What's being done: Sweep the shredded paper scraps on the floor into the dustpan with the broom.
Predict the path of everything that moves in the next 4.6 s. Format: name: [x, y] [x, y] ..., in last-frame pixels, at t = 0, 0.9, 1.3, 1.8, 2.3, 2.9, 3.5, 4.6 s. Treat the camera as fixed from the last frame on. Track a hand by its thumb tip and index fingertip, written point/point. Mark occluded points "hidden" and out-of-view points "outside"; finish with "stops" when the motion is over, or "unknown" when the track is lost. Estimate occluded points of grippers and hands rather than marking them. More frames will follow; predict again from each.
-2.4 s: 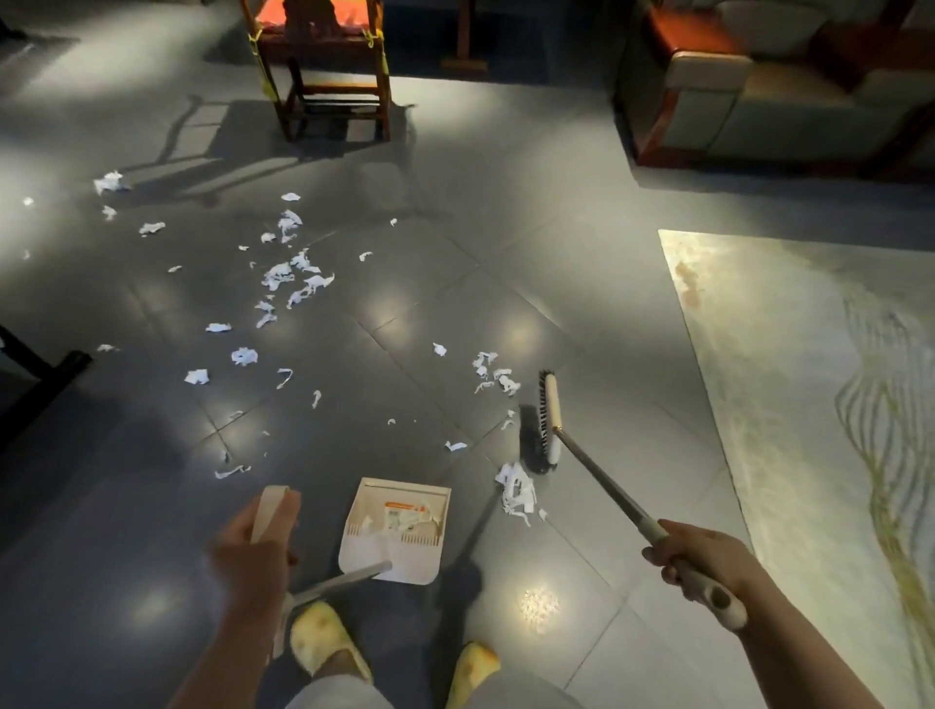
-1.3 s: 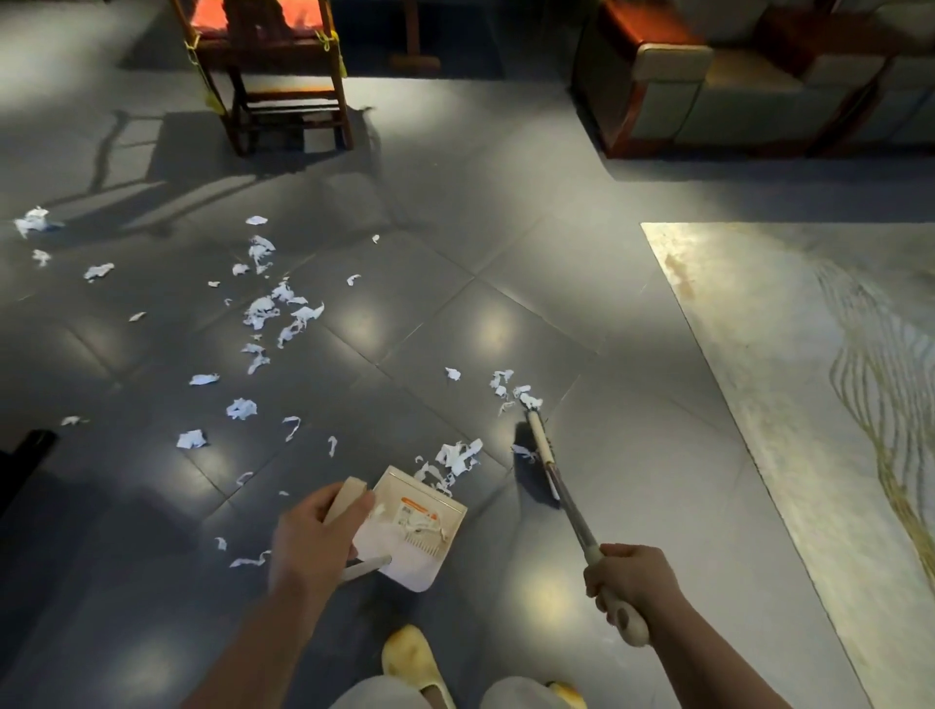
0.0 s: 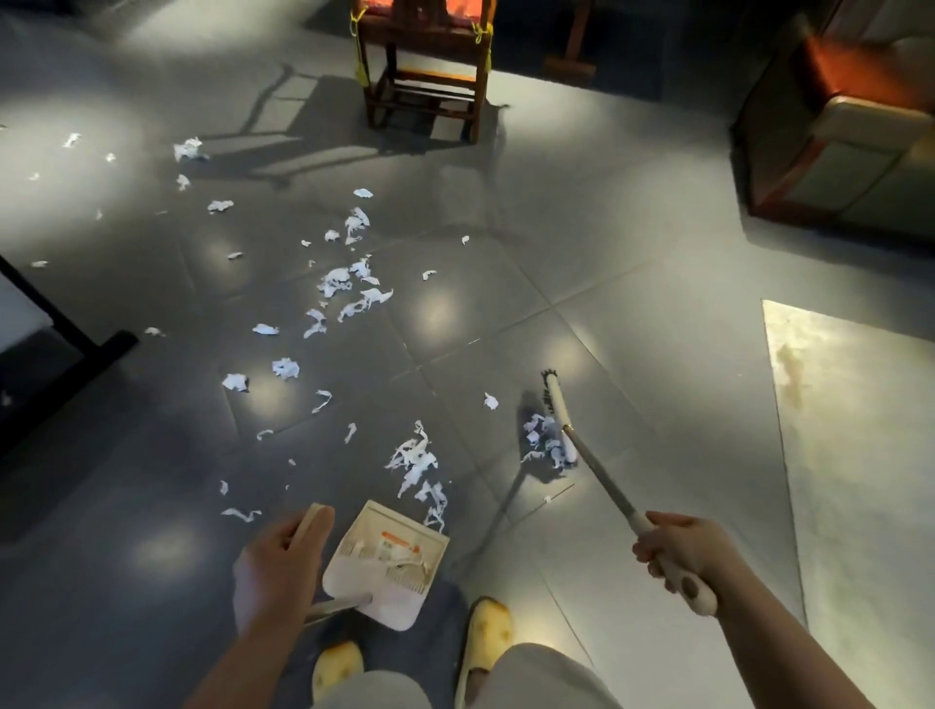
broom with metal shaft and white grip: [606, 484] [656, 520] [490, 510] [355, 530] [245, 543] [80, 545] [195, 402] [309, 330]
beige long-handled dustpan: [386, 566] [444, 539] [333, 568] [137, 635] outside outside [38, 524] [148, 376]
pile of shredded white paper scraps: [416, 465] [416, 465] [416, 465] [416, 465] [416, 465] [416, 465] [242, 423] [315, 339]
left hand: [322, 510]/[325, 547] [347, 509]/[354, 558] [237, 556]/[241, 597] [73, 621]/[36, 692] outside outside outside [58, 376]/[77, 413]
right hand: [644, 566]/[637, 539] [678, 578]/[675, 576] [509, 560]/[507, 559] [383, 611]/[372, 580] [286, 602]/[273, 588] [139, 553]/[140, 542] [244, 404]/[232, 397] [357, 337]/[350, 327]

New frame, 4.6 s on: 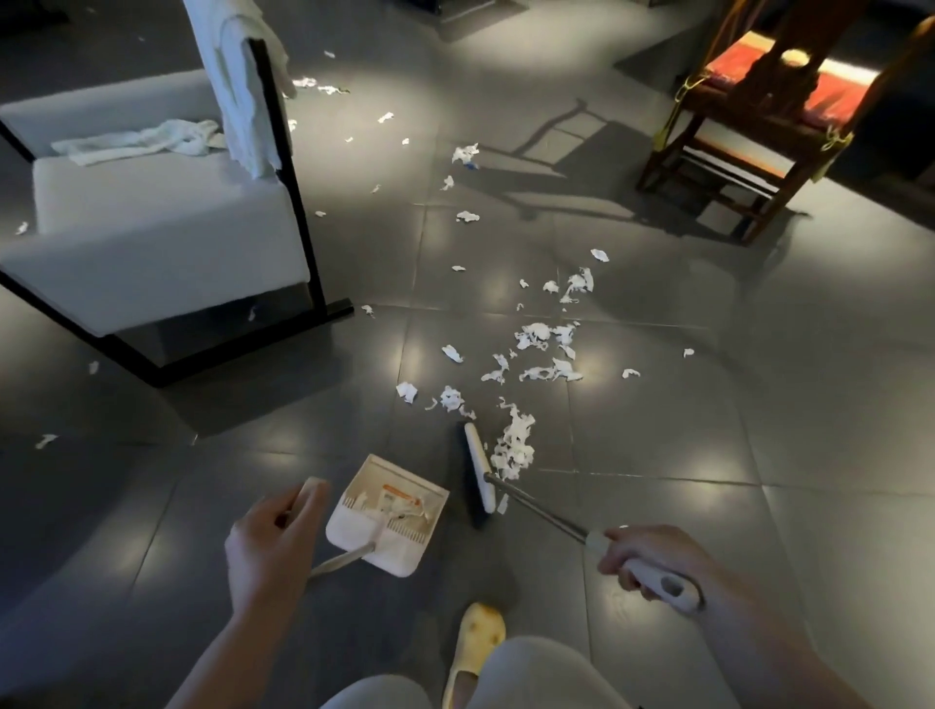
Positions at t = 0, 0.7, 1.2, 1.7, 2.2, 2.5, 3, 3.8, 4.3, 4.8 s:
broom with metal shaft and white grip: [552, 519] [701, 535] [631, 543] [666, 497] [610, 503] [592, 439] [388, 343] [424, 340] [406, 260] [363, 203]
beige long-handled dustpan: [387, 516] [491, 478] [491, 439] [462, 414] [457, 418] [431, 413] [319, 378] [269, 350] [337, 289] [304, 216]
pile of shredded white paper scraps: [514, 443] [554, 413] [554, 413] [554, 413] [554, 413] [535, 392] [527, 405] stops
left hand: [319, 483]/[316, 531] [439, 399]/[424, 442] [445, 371]/[415, 398] [450, 360]/[439, 383] [403, 341]/[386, 375] [380, 341]/[365, 375] [268, 341]/[260, 368] [227, 310]/[227, 338] [264, 255]/[268, 288] [243, 216]/[249, 233]
right hand: [607, 572]/[604, 554] [724, 611]/[722, 599] [633, 616]/[633, 609] [665, 572]/[672, 542] [630, 574]/[631, 564] [595, 514]/[604, 475] [403, 381]/[403, 378] [438, 376]/[437, 371] [441, 281]/[435, 274] [387, 212]/[386, 218]

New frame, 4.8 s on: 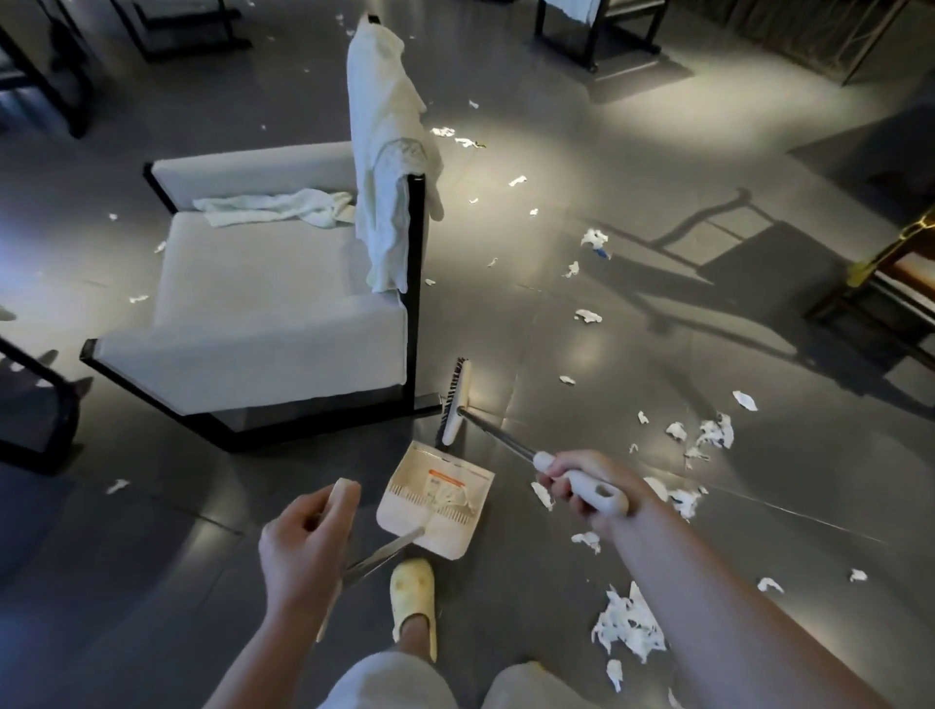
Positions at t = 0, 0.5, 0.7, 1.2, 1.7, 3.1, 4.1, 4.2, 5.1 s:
broom with metal shaft and white grip: [511, 443] [519, 432] [536, 440] [578, 482] [690, 565] outside [685, 530] [698, 527] [680, 450]
beige long-handled dustpan: [434, 500] [399, 422] [413, 408] [450, 420] [536, 470] [680, 540] [614, 373] [609, 368] [577, 360]
pile of shredded white paper scraps: [628, 623] [628, 623] [628, 623] [628, 623] [628, 623] [658, 607] [656, 503] [650, 505] [661, 519]
left hand: [351, 490]/[353, 533] [359, 399]/[356, 412] [387, 380]/[385, 389] [425, 355]/[423, 369] [512, 411]/[506, 423] [657, 423]/[648, 437] [613, 315]/[607, 325] [605, 308]/[600, 318] [579, 309]/[561, 328]
right hand: [543, 475]/[537, 470] [543, 465]/[539, 462] [545, 489]/[546, 485] [588, 536]/[593, 546] [715, 647]/[710, 634] outside [663, 565]/[664, 561] [679, 564]/[678, 562] [682, 493]/[683, 487]

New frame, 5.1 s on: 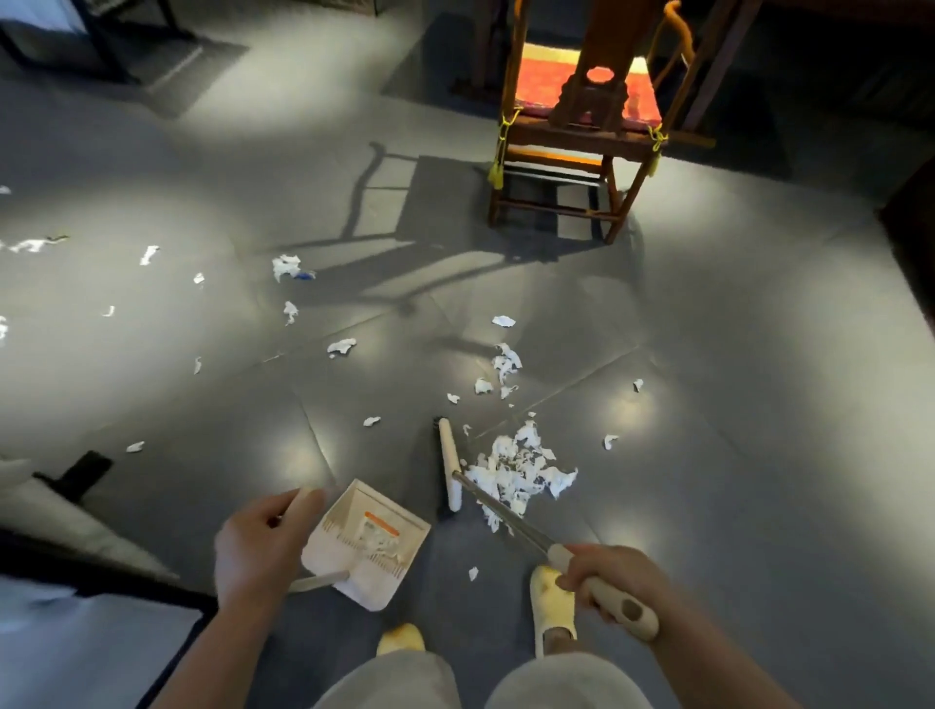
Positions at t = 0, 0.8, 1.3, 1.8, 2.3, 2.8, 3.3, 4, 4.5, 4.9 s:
broom with metal shaft and white grip: [523, 528] [608, 524] [657, 568] [734, 506] [779, 436] [843, 362] [848, 379] [822, 403] [778, 447] [782, 464]
beige long-handled dustpan: [365, 545] [480, 639] outside [693, 662] [729, 531] [762, 456] [773, 423] [731, 441] [706, 465] [676, 476]
pile of shredded white paper scraps: [519, 469] [519, 469] [519, 469] [679, 477] [543, 410] stops
left hand: [317, 492]/[317, 519] outside outside [610, 682]/[636, 699] [657, 561]/[674, 601] [720, 445]/[736, 473] [728, 418]/[764, 442] [694, 413]/[678, 401] [683, 438]/[683, 416] [631, 447]/[634, 439]
right hand: [559, 586]/[551, 560] [696, 530]/[641, 525] [742, 592]/[706, 582] [806, 508]/[798, 508] [862, 442]/[810, 432] [917, 393]/[880, 375] [888, 414]/[889, 405] [876, 442]/[865, 438] [802, 493]/[803, 489] [838, 528]/[806, 499]

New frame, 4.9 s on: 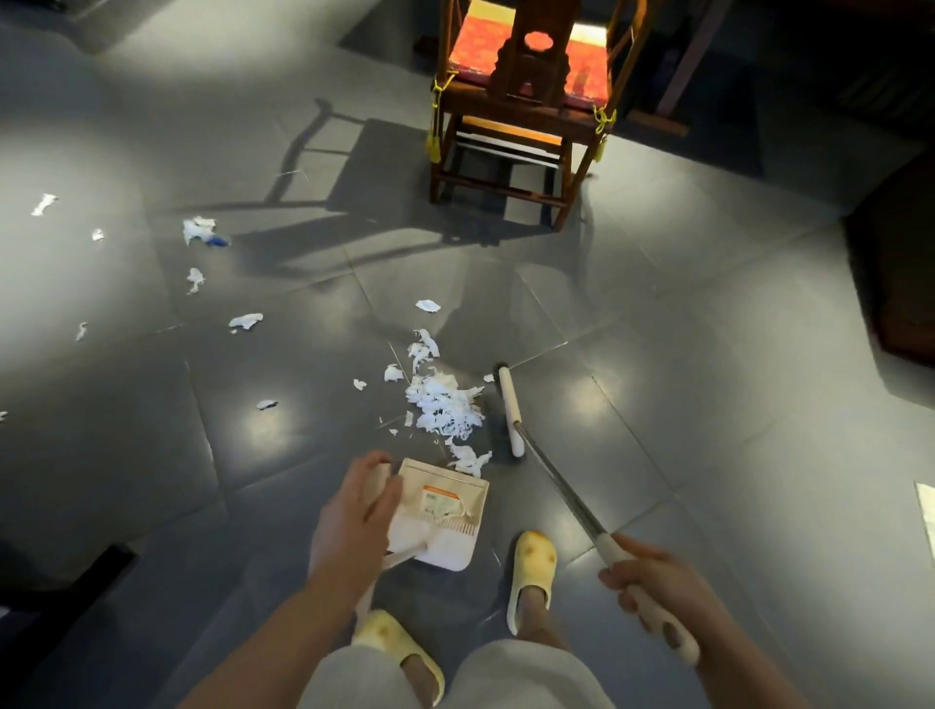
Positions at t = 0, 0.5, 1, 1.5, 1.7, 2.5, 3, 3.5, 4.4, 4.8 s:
broom with metal shaft and white grip: [574, 503] [529, 507] [412, 482] [386, 526] [399, 519] [455, 450] [423, 471] [343, 415] [340, 320] [358, 276]
beige long-handled dustpan: [435, 515] [356, 517] [250, 567] outside outside [278, 569] [201, 568] [84, 548] [75, 312] [156, 257]
pile of shredded white paper scraps: [444, 405] [425, 421] [441, 401] [441, 401] [441, 401] [441, 401] [441, 401] [441, 401] [441, 401] [424, 383]
left hand: [395, 477]/[394, 468] [317, 497]/[322, 489] [158, 578]/[163, 567] outside outside [96, 650]/[105, 641] [52, 579]/[58, 574] outside [0, 292]/[4, 286] [61, 231]/[65, 222]
right hand: [601, 586]/[596, 543] [563, 576]/[551, 544] [475, 526]/[449, 497] [451, 515]/[426, 508] [460, 498]/[444, 501] [516, 459]/[497, 448] [485, 493]/[476, 481] [385, 441]/[383, 428] [367, 339]/[374, 342] [381, 295]/[376, 297]

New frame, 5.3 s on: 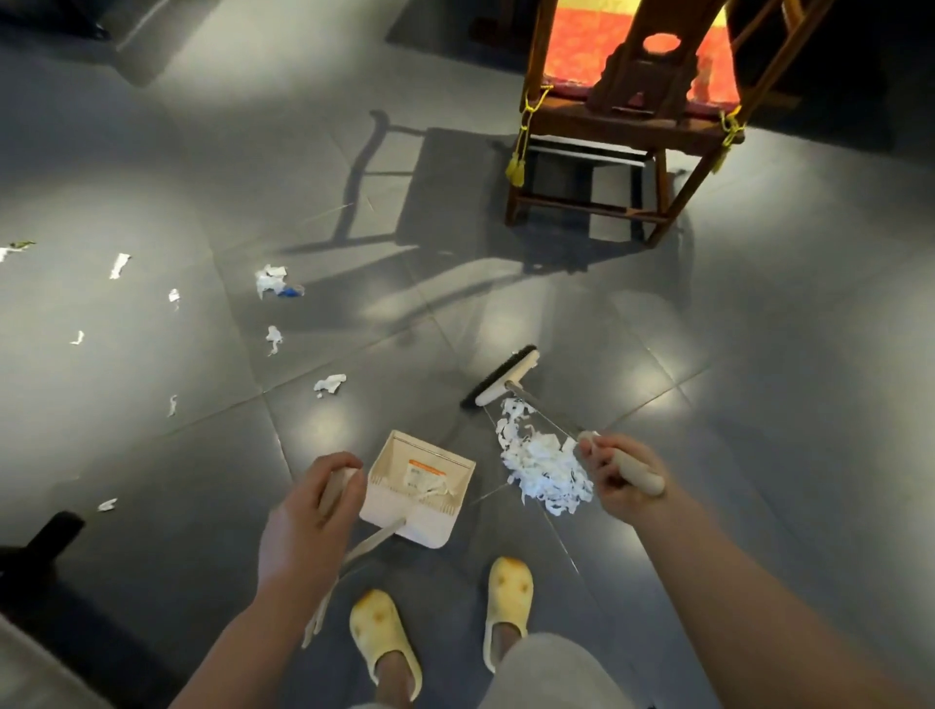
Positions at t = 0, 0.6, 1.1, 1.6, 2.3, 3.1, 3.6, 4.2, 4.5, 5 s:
broom with metal shaft and white grip: [555, 425] [706, 507] [670, 545] [592, 570] [591, 608] [479, 656] [549, 621] [624, 629] [555, 560] [445, 639]
beige long-handled dustpan: [416, 490] [456, 505] [472, 515] [470, 515] [445, 547] [395, 575] [427, 595] [480, 678] outside outside
pile of shredded white paper scraps: [545, 466] [563, 475] [573, 481] [543, 491] [473, 556] [412, 568] [438, 578] [485, 650] [458, 704] outside
left hand: [356, 480]/[364, 474] [415, 465]/[419, 461] [450, 456]/[451, 458] [448, 437]/[447, 438] [434, 473]/[432, 475] [407, 481]/[400, 476] [407, 514]/[402, 505] [400, 617]/[396, 611] outside/[336, 701] outside
right hand: [591, 440]/[585, 435] [823, 603]/[741, 556] [667, 626]/[665, 595] [621, 683]/[606, 614] outside/[616, 687] outside outside/[550, 689] outside/[660, 663] [605, 620]/[602, 612] [508, 705]/[507, 694]

